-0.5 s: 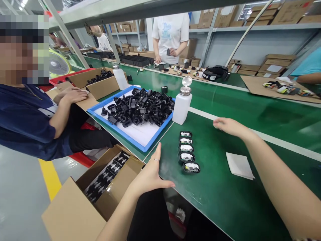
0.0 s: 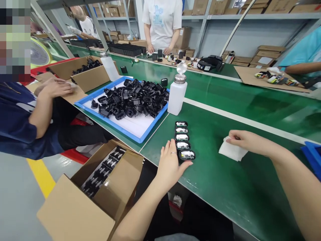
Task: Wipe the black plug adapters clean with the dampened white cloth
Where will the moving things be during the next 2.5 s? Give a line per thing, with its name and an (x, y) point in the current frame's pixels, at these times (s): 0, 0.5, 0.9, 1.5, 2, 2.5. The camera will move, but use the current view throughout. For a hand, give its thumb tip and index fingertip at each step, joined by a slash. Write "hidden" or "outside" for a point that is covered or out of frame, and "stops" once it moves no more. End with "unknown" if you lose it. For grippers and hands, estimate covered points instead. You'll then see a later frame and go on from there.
white cloth: (233, 149) (198, 124) (179, 128) (185, 157) (177, 121) (221, 138)
left hand: (190, 161)/(173, 138) (190, 163)/(172, 138) (193, 167)/(173, 136) (192, 164)/(173, 137) stops
right hand: (224, 139)/(234, 142) (195, 123)/(192, 121) (180, 134)/(171, 130) (193, 165)/(177, 160) (180, 120)/(173, 117) (200, 121)/(198, 132)

